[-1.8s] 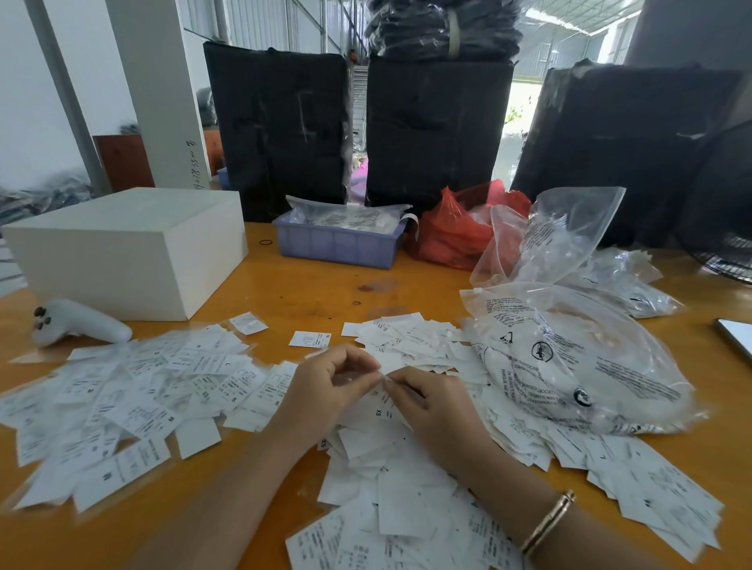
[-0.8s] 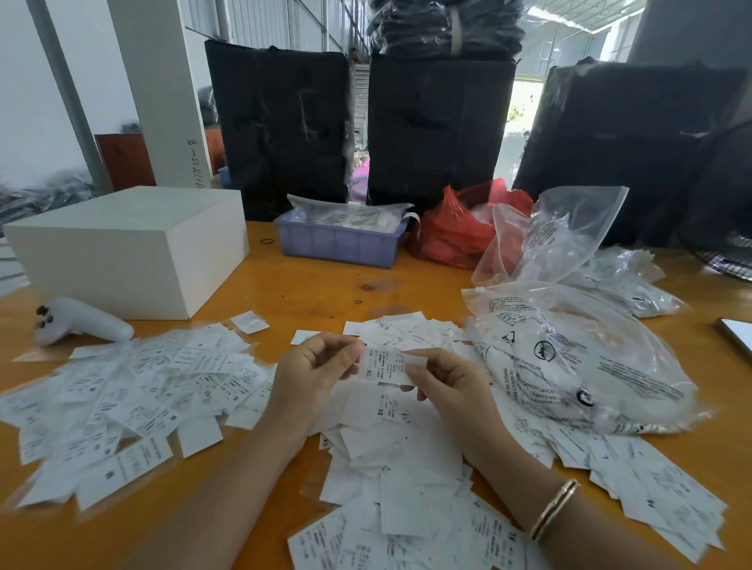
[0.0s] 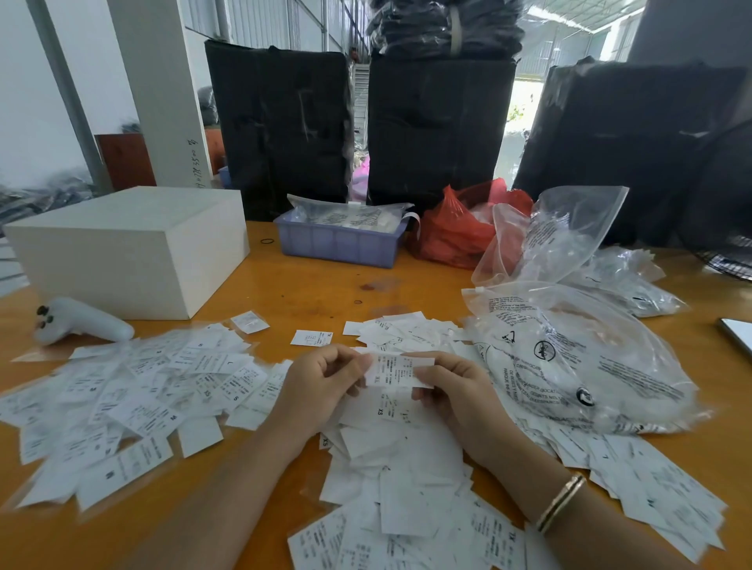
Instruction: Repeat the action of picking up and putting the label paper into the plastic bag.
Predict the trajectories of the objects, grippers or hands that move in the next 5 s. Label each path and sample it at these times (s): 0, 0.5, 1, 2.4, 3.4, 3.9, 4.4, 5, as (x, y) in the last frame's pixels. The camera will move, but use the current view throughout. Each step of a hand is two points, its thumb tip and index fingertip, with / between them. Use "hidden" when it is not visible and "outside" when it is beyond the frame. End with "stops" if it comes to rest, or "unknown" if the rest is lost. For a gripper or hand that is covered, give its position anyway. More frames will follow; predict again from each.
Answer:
white printed label: (394, 370) (395, 364) (396, 362) (377, 378) hidden hidden hidden hidden
left hand: (372, 354)/(370, 367) (366, 349)/(370, 353) (362, 349)/(364, 347) (393, 376)/(390, 357) (267, 354)/(262, 327) (331, 367)/(341, 352) (339, 369)/(351, 359) (384, 365)/(383, 367)
right hand: (408, 372)/(394, 361) (411, 365)/(397, 353) (410, 364)/(400, 350) (393, 377)/(394, 379) (566, 339)/(563, 354) (557, 330)/(557, 327) (569, 320)/(563, 340) (385, 375)/(386, 348)

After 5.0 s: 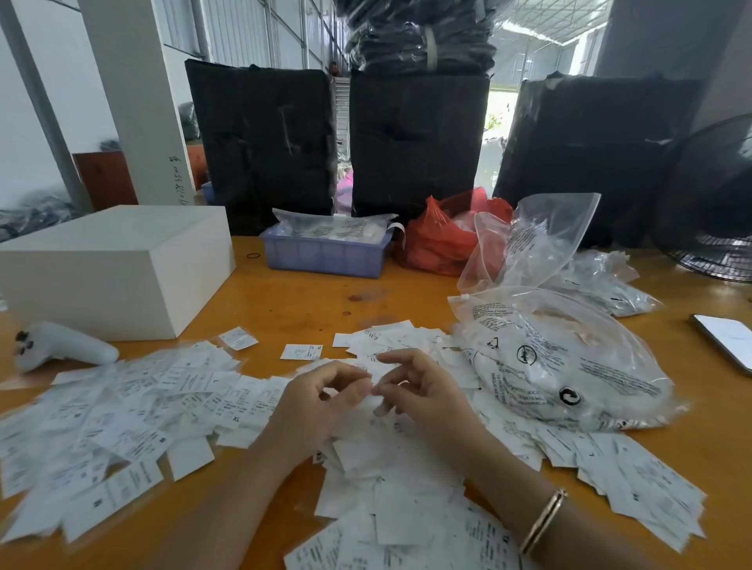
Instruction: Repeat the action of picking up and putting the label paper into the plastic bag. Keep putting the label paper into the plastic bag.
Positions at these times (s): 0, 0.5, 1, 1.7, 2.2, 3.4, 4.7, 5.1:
white printed label: hidden (376, 415) (377, 379) (420, 346) (396, 361) (383, 404) hidden hidden
small clear plastic bag: (374, 394) (328, 382) (332, 387) (350, 390) (353, 391) (364, 402) hidden hidden
left hand: (374, 376)/(373, 378) (321, 350)/(323, 343) (338, 353)/(340, 352) (363, 374)/(363, 362) (367, 375)/(369, 364) (371, 383)/(376, 379) (328, 382)/(341, 380) (364, 380)/(365, 351)
right hand: (376, 385)/(375, 359) (347, 419)/(352, 386) (400, 375)/(384, 374) (409, 357)/(405, 348) (386, 372)/(390, 384) (376, 401)/(370, 409) (548, 330)/(547, 353) (386, 370)/(387, 375)

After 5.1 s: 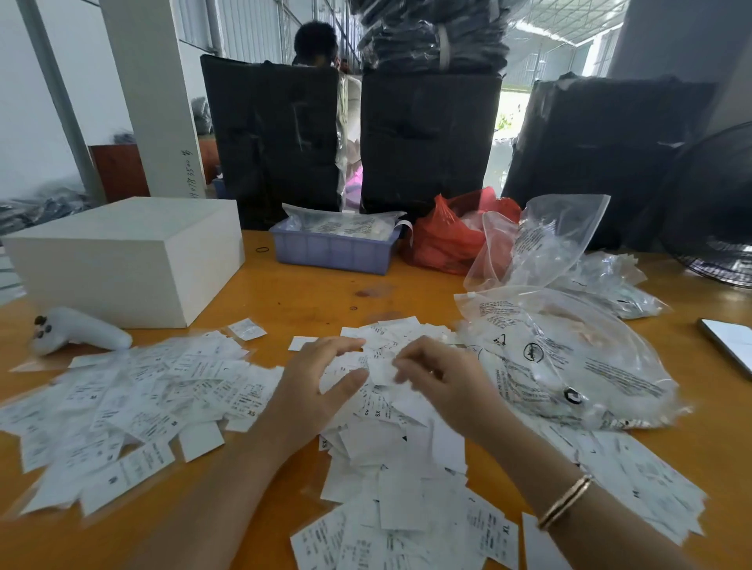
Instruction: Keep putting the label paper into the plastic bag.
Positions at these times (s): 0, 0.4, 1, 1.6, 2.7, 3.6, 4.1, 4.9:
white printed label: hidden hidden (412, 358) (380, 375) (375, 376) (401, 349) (387, 362) (386, 359)
small clear plastic bag: (385, 369) (345, 379) (346, 381) (358, 386) (359, 388) (352, 381) (356, 379) (361, 373)
left hand: (371, 371)/(372, 343) (352, 356)/(359, 356) (350, 348)/(361, 348) (371, 365)/(370, 359) (361, 362)/(366, 356) (364, 364)/(360, 359) (366, 370)/(365, 362) (369, 373)/(368, 359)
right hand: (393, 362)/(393, 367) (392, 372)/(384, 342) (404, 360)/(402, 342) (368, 372)/(363, 374) (368, 374)/(363, 368) (416, 340)/(412, 329) (405, 353)/(394, 343) (404, 352)/(396, 343)

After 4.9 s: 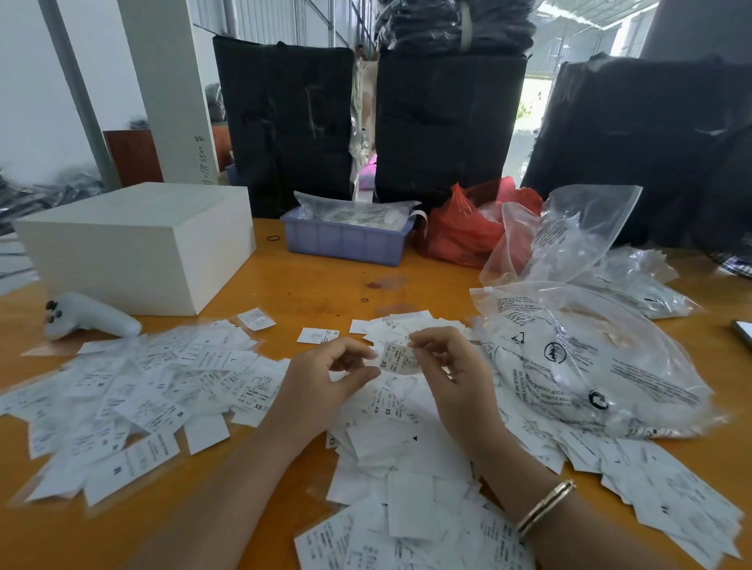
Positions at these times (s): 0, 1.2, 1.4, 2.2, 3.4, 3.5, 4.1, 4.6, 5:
white printed label: (398, 356) (354, 362) (285, 353) hidden hidden hidden hidden hidden hidden
small clear plastic bag: (371, 369) (349, 366) (283, 357) hidden hidden hidden hidden hidden hidden
white printed label: hidden hidden hidden hidden hidden hidden hidden (386, 400) (409, 368)
small clear plastic bag: hidden hidden hidden hidden (546, 300) (515, 300) (382, 362) (349, 368) (353, 371)
left hand: (380, 369)/(380, 355) (352, 345)/(354, 339) (280, 323)/(276, 308) (393, 399)/(404, 384) (387, 396)/(399, 386) (387, 389)/(400, 383) (375, 358)/(376, 360) (347, 343)/(358, 345) (357, 337)/(361, 337)
right hand: (417, 348)/(409, 339) (385, 381)/(362, 365) (410, 360)/(389, 343) (577, 322)/(561, 309) (560, 288)/(553, 290) (533, 289)/(527, 284) (397, 361)/(398, 330) (379, 402)/(379, 378) (393, 362)/(401, 364)

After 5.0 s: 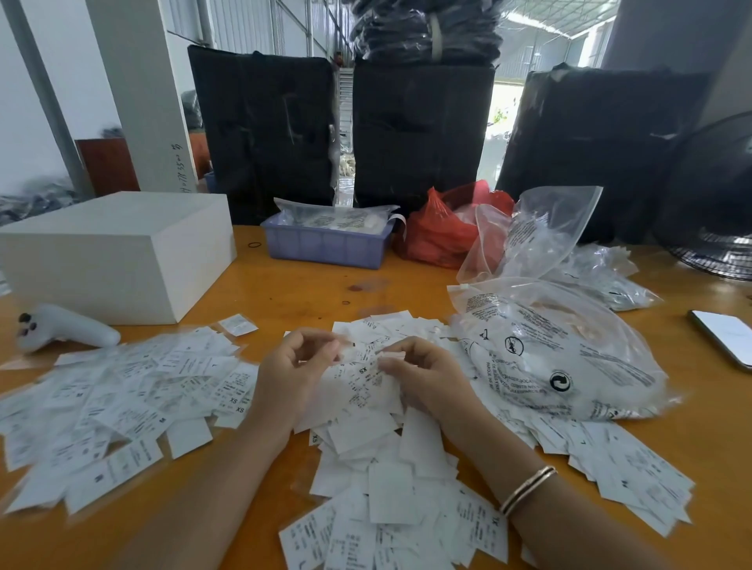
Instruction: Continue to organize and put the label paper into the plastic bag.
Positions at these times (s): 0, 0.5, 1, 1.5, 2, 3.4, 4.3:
white printed label: (388, 364) (399, 344) (397, 345) (390, 346) (383, 364) (357, 384) (275, 360)
small clear plastic bag: (334, 370) (341, 374) (350, 378) (349, 377) (355, 378) (354, 386) (274, 365)
left hand: (337, 337)/(340, 337) (355, 354)/(353, 347) (361, 362)/(362, 359) (356, 356)/(363, 357) (362, 361)/(366, 366) (371, 368)/(367, 366) (261, 339)/(262, 324)
right hand: (372, 360)/(380, 361) (409, 344)/(413, 324) (400, 342)/(400, 338) (389, 344)/(384, 361) (382, 363)/(411, 379) (373, 365)/(373, 364) (476, 292)/(469, 283)

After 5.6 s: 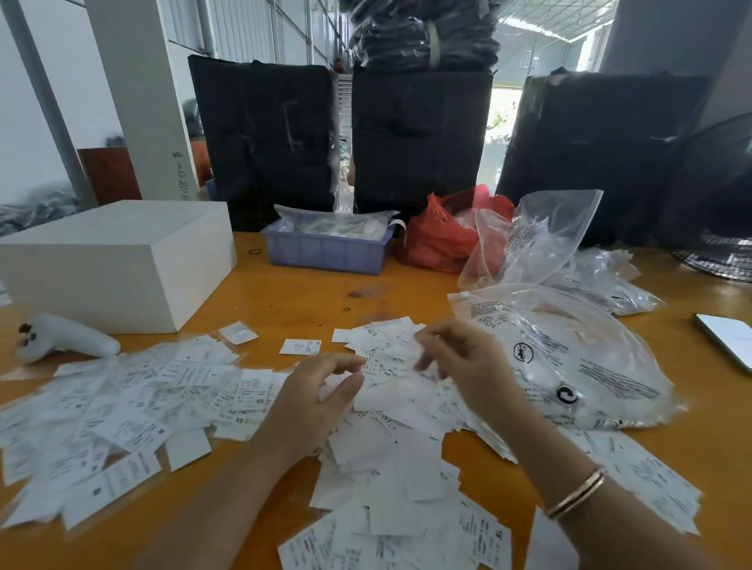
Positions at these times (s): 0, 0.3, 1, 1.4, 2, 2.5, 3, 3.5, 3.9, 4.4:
white printed label: hidden hidden hidden (389, 381) (392, 395) (398, 365) (392, 388) (380, 401) (393, 404) (395, 372)
small clear plastic bag: (405, 358) (363, 389) (327, 379) (343, 386) (359, 367) (350, 378) (352, 385) (352, 395) (345, 386) (350, 385)
left hand: (366, 370)/(371, 361) (367, 378)/(360, 380) (335, 347)/(348, 367) (355, 359)/(344, 367) (364, 368)/(360, 370) (356, 362)/(355, 348) (364, 365)/(356, 374) (368, 368)/(362, 367) (353, 368)/(353, 349) (355, 355)/(356, 367)
right hand: (417, 337)/(414, 342) (371, 375)/(366, 379) (371, 395)/(365, 392) (401, 373)/(381, 369) (382, 374)/(375, 374) (403, 368)/(407, 330) (398, 373)/(378, 362) (369, 387)/(369, 395) (377, 377)/(376, 385) (399, 368)/(393, 339)

